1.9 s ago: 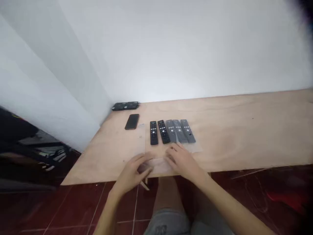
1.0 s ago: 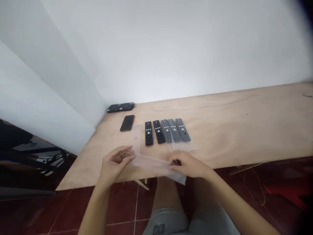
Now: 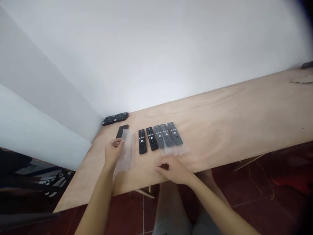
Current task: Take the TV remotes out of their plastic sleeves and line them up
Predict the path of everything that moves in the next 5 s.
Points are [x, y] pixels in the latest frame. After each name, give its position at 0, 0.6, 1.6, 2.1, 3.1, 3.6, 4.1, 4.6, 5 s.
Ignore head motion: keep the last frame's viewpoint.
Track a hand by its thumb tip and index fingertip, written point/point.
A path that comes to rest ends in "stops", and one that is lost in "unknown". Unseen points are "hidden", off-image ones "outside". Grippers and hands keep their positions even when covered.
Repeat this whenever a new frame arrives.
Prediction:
black TV remote: [159, 136] [159, 136] [164, 147] [173, 162] [154, 163] [155, 165] [179, 156] [193, 141] [172, 143]
clear plastic sleeve: [160, 140] [160, 140] [165, 149] [175, 163] [157, 162] [156, 164] [165, 161] [161, 163] [162, 174]
left hand: [125, 140]/[123, 139] [155, 152]/[157, 144] [150, 153]/[156, 146] [164, 165]/[167, 154] [151, 168]/[152, 157] [151, 170]/[153, 159] [153, 169]/[155, 159] [147, 166]/[148, 173] [149, 170]/[146, 179]
right hand: [157, 169]/[160, 174] [163, 154]/[161, 154] [167, 162]/[169, 164] [183, 169]/[182, 169] [169, 158]/[168, 158] [166, 160]/[167, 159] [194, 148]/[194, 149] [204, 134]/[205, 133] [181, 144]/[183, 142]

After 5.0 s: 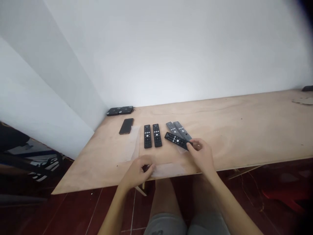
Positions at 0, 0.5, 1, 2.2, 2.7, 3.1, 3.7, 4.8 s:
black TV remote: [178, 141] [166, 136] [165, 134] stops
clear plastic sleeve: [165, 170] [166, 171] [163, 167] [164, 158] [159, 164] [157, 155] [129, 144] [133, 145]
left hand: [154, 164]/[150, 173] [155, 164]/[153, 171] [155, 161]/[155, 163] [145, 154]/[144, 153] [136, 150]/[135, 147] [152, 157]/[146, 151] [126, 140]/[121, 135] [157, 165]/[160, 156]
right hand: [187, 143]/[189, 141] [170, 141]/[169, 141] [172, 163]/[173, 163] [184, 155]/[182, 157] [168, 166]/[167, 173] [164, 160]/[164, 167] [169, 158]/[174, 165] [179, 145]/[177, 146]

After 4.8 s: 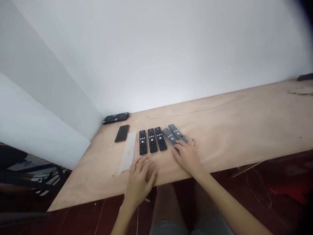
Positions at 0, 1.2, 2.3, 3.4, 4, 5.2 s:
black TV remote: [172, 138] [162, 164] [162, 162] [162, 161] [163, 165] [172, 167]
clear plastic sleeve: [173, 140] [168, 162] [167, 160] [166, 160] [165, 165] [172, 166]
left hand: [154, 172]/[155, 162] [158, 170]/[159, 157] [157, 168]/[158, 157] [157, 168]/[159, 158] [159, 171]/[162, 161] [155, 168]/[158, 164]
right hand: [175, 149]/[173, 150] [186, 156]/[186, 155] [185, 155]/[185, 150] [180, 155]/[177, 160] [175, 158]/[175, 162] [191, 165]/[190, 166]

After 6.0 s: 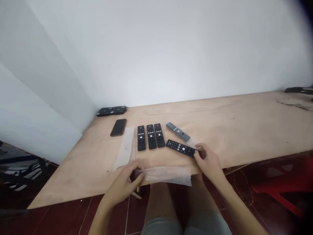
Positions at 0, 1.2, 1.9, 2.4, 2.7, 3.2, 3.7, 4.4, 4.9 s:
black TV remote: [181, 148] [167, 134] stops
clear plastic sleeve: [166, 175] [159, 168] [163, 163] [164, 160] [162, 160] [159, 162] [155, 173] [155, 163] [126, 144]
left hand: [143, 172]/[143, 174] [144, 171]/[144, 169] [138, 162]/[138, 161] [141, 161]/[138, 156] [137, 159]/[135, 157] [134, 157]/[132, 155] [124, 159]/[121, 156] [147, 159]/[141, 153] [122, 134]/[120, 131]
right hand: [194, 152]/[194, 148] [175, 162]/[172, 159] [182, 161]/[178, 149] [183, 159]/[180, 149] [183, 157]/[180, 150] [183, 156]/[181, 148] [163, 169]/[162, 175] [161, 160]/[158, 163] [163, 160]/[163, 167]

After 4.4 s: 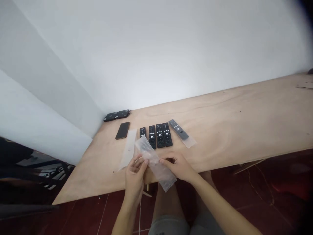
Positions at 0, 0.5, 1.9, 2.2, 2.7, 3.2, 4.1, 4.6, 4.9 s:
black TV remote: [179, 129] [179, 129] [193, 156] [169, 165] [160, 157] [161, 158] [163, 160] [183, 154] [209, 137]
clear plastic sleeve: [156, 163] [129, 146] stops
clear plastic sleeve: [182, 133] [182, 133] [194, 156] [170, 165] [165, 155] [165, 156] [165, 159] [170, 158] [170, 155]
left hand: [147, 160]/[142, 154] [125, 137]/[123, 134] [152, 161]/[154, 158] [167, 171]/[169, 159] [160, 162]/[159, 152] [160, 163]/[161, 153] [161, 165]/[162, 155] [162, 164]/[163, 157] [160, 162]/[163, 154]
right hand: [160, 160]/[157, 163] [162, 160]/[162, 166] [203, 165]/[196, 154] [177, 171]/[168, 158] [183, 151]/[183, 151] [182, 149]/[177, 150] [175, 156]/[174, 157] [197, 148]/[196, 149] [224, 137]/[226, 134]

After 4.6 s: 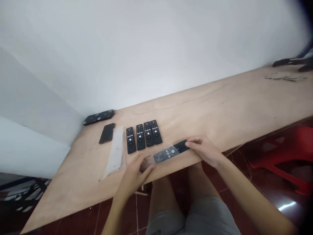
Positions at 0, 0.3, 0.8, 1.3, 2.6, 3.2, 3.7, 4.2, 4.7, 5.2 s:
black TV remote: [131, 140] [131, 140] [131, 140] [131, 140] [131, 140] [131, 140] [131, 140] [131, 140] [134, 153] [157, 162]
black TV remote: [173, 151] [197, 131] [166, 129] stops
clear plastic sleeve: [160, 157] [158, 154] [157, 157] [159, 161] [143, 177] [134, 174] [114, 150] [118, 155] [116, 149] [116, 149]
left hand: [152, 164]/[153, 157] [150, 162]/[152, 154] [150, 163]/[152, 156] [146, 161]/[148, 155] [121, 177]/[119, 169] [130, 167]/[132, 155] [111, 143]/[107, 141] [123, 142]/[123, 139] [132, 158]/[138, 154] [150, 174]/[151, 162]
right hand: [186, 143]/[185, 144] [210, 129]/[211, 126] [171, 136]/[171, 135] [171, 146]/[172, 149] [162, 176]/[154, 155] [145, 170]/[145, 175] [153, 156]/[152, 162] [154, 156]/[154, 163] [151, 161]/[153, 166] [171, 163]/[166, 162]

